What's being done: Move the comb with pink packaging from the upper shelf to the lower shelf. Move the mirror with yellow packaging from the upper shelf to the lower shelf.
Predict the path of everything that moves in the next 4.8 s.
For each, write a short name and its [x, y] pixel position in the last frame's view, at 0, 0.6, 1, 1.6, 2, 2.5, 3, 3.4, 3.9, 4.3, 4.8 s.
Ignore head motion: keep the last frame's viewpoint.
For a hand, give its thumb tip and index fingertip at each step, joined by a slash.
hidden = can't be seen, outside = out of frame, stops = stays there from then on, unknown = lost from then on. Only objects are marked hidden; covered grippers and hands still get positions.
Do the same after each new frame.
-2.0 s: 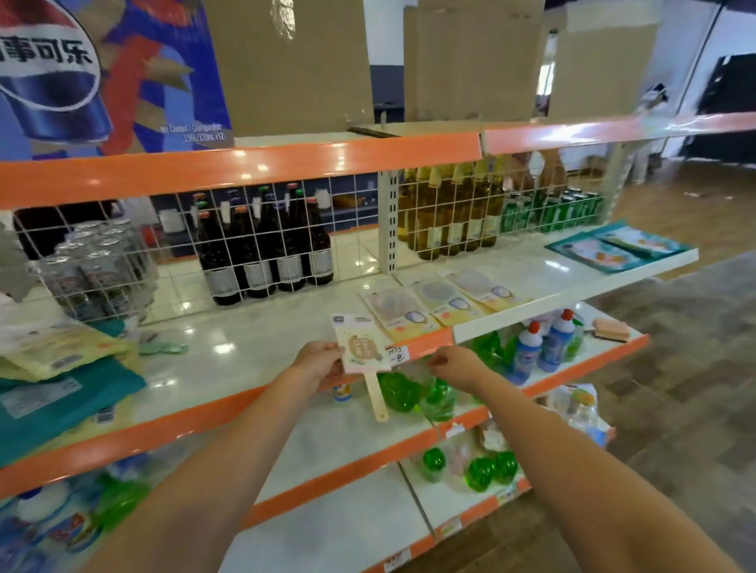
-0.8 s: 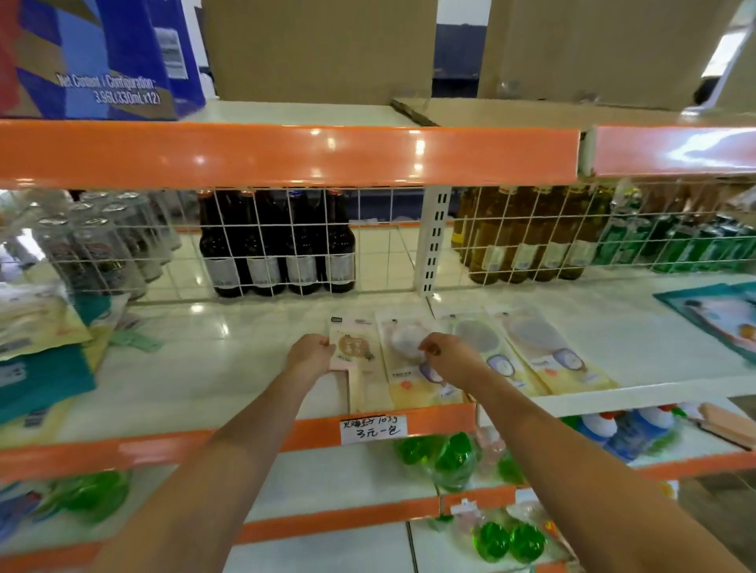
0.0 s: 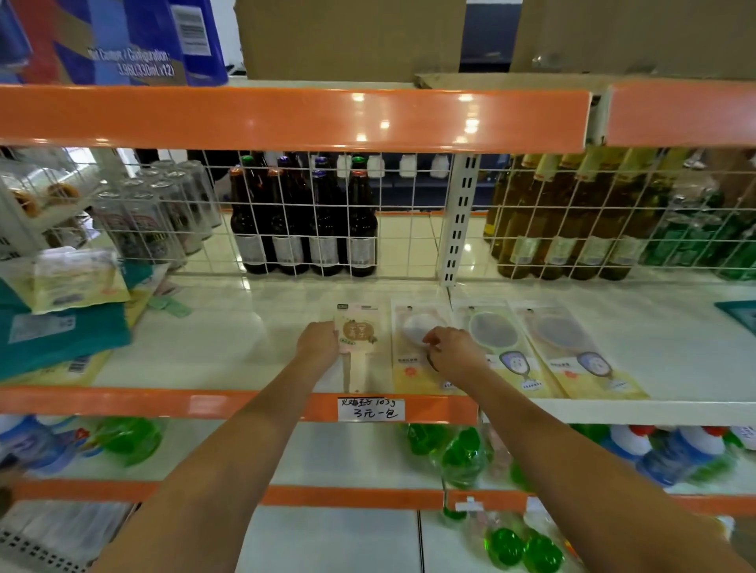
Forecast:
mirror in yellow packaging: [78, 278] [78, 278] [78, 278] [78, 278] [78, 278] [78, 278] [78, 278] [75, 279] [60, 278] [31, 300] outside
left hand: [330, 329]/[331, 336] [333, 334]/[330, 328] [299, 348]/[292, 337] [54, 395]/[45, 371] outside outside outside [19, 306]/[23, 294] [13, 310]/[25, 299] outside/[4, 325] outside
right hand: [433, 345]/[425, 336] [433, 344]/[423, 334] [385, 338]/[378, 332] [171, 349]/[163, 335] [54, 361]/[53, 349] [81, 307]/[86, 307] [102, 276]/[114, 274] [96, 279]/[119, 278] [72, 273]/[97, 270] [47, 298]/[68, 298] [11, 336]/[43, 331]

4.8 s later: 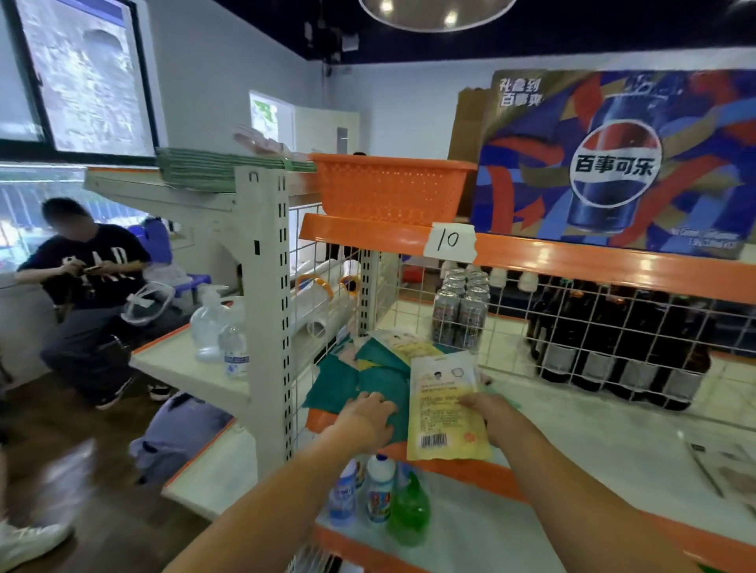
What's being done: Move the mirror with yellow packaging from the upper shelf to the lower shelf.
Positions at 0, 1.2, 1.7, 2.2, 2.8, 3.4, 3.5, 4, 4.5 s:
mirror in yellow packaging: [446, 406] outside outside outside outside outside outside outside outside
left hand: [390, 420]/[392, 403] outside outside outside outside outside outside outside outside
right hand: [453, 403]/[456, 402] outside outside outside outside outside outside outside outside

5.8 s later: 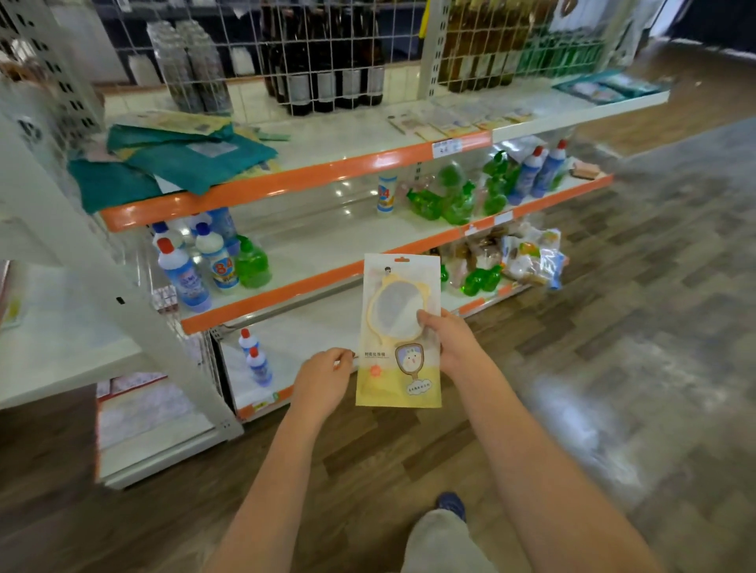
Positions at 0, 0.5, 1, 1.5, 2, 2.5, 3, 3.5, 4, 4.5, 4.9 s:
mirror in yellow packaging: [400, 331] [449, 283] [532, 258] [591, 220] [652, 221] [637, 193] [573, 158] [537, 121] [529, 100] [508, 106] [502, 117]
left hand: [346, 348]/[352, 351] [405, 292]/[408, 296] [500, 247]/[500, 255] [565, 190]/[560, 203] [626, 187]/[622, 198] [613, 167]/[608, 178] [563, 135]/[557, 146] [531, 97]/[526, 107] [521, 84]/[515, 89] [496, 95]/[488, 99] [490, 107]/[482, 113]
right hand: [415, 318]/[413, 312] [469, 266]/[469, 261] [554, 241]/[548, 240] [614, 201]/[611, 205] [678, 202]/[673, 208] [658, 174]/[651, 177] [590, 139]/[583, 142] [551, 105]/[545, 109] [533, 88]/[527, 92] [522, 94]/[516, 93] [520, 98]/[510, 97]

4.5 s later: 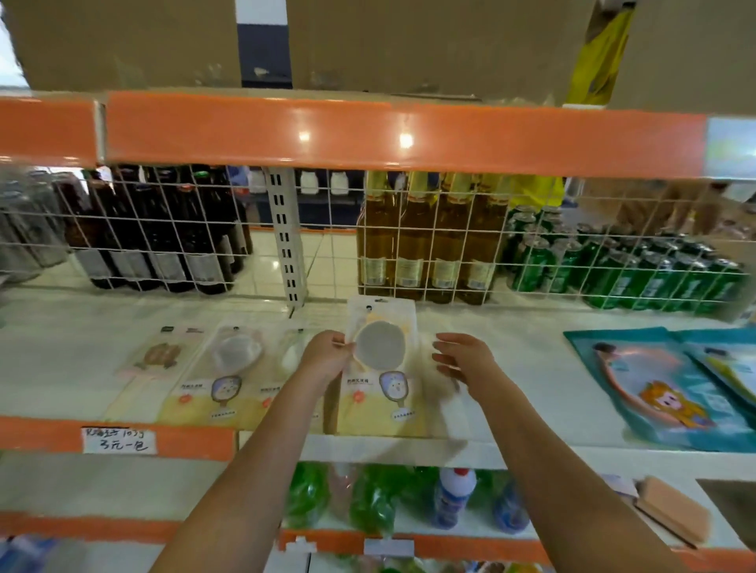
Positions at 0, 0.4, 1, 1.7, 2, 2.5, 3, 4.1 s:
mirror in yellow packaging: [380, 366] [374, 380] [363, 370] stops
left hand: [353, 342]/[348, 342] [347, 358]/[336, 360] [291, 360]/[282, 354] outside outside outside outside outside
right hand: [437, 348]/[434, 339] [435, 352]/[423, 342] [355, 339]/[347, 329] [4, 449]/[10, 431] outside outside outside outside

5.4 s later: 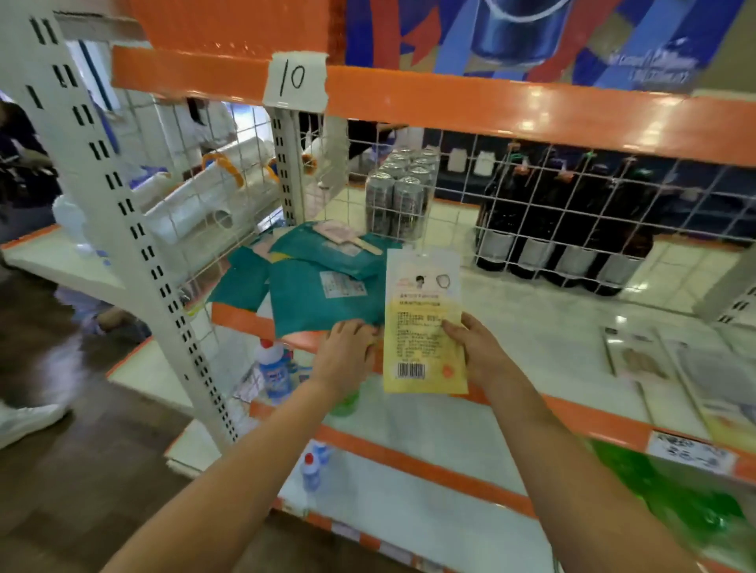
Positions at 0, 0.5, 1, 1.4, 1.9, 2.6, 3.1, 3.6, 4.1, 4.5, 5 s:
mirror in yellow packaging: [424, 321] [420, 360] [354, 437] [327, 483] [302, 486] [280, 486] [269, 510] [300, 496] [369, 523] outside outside
left hand: [371, 344]/[372, 331] [363, 387]/[362, 378] [296, 453]/[307, 445] [264, 488]/[281, 480] [274, 533]/[287, 525] [265, 513]/[278, 497] [244, 524]/[257, 520] [291, 567]/[297, 528] [302, 503]/[311, 491] [396, 527]/[399, 521] outside
right hand: [441, 328]/[438, 318] [438, 373]/[437, 356] [371, 453]/[378, 429] [348, 497]/[352, 473] [324, 498]/[333, 473] [325, 473]/[343, 448] [267, 460]/[298, 465] [320, 486]/[334, 472] [382, 517]/[393, 499] outside/[509, 558] outside

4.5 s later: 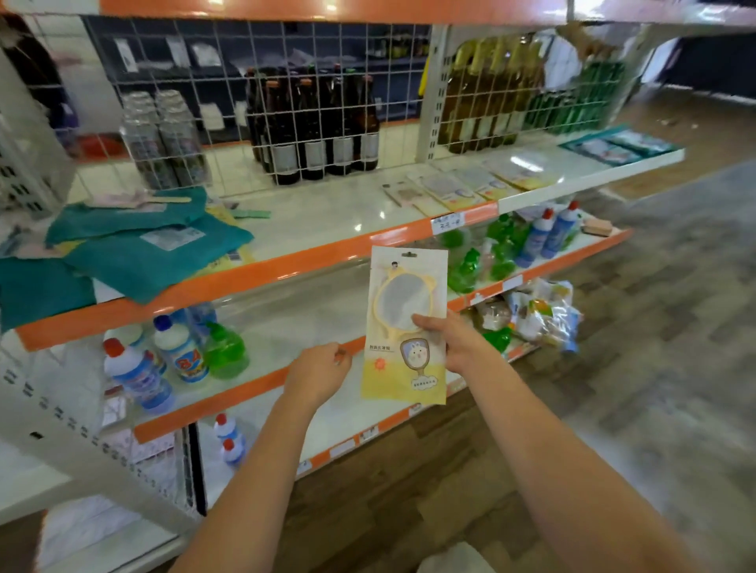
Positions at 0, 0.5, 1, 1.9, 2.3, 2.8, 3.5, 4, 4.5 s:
mirror in yellow packaging: [406, 325] [522, 295] [629, 286] [672, 236] [654, 233] [635, 229] [580, 219] [544, 215] [508, 182]
left hand: [345, 352]/[344, 355] [471, 306]/[462, 301] [570, 284]/[560, 278] [631, 223]/[622, 228] [620, 220]/[613, 225] [610, 207]/[606, 217] [563, 209]/[556, 213] [531, 205]/[519, 210] [492, 174]/[492, 176]
right hand: [410, 323]/[409, 310] [533, 292]/[533, 282] [638, 284]/[636, 275] [677, 232]/[678, 227] [661, 227]/[659, 225] [641, 224]/[635, 221] [596, 201]/[592, 205] [576, 190]/[566, 194] [552, 179]/[541, 181]

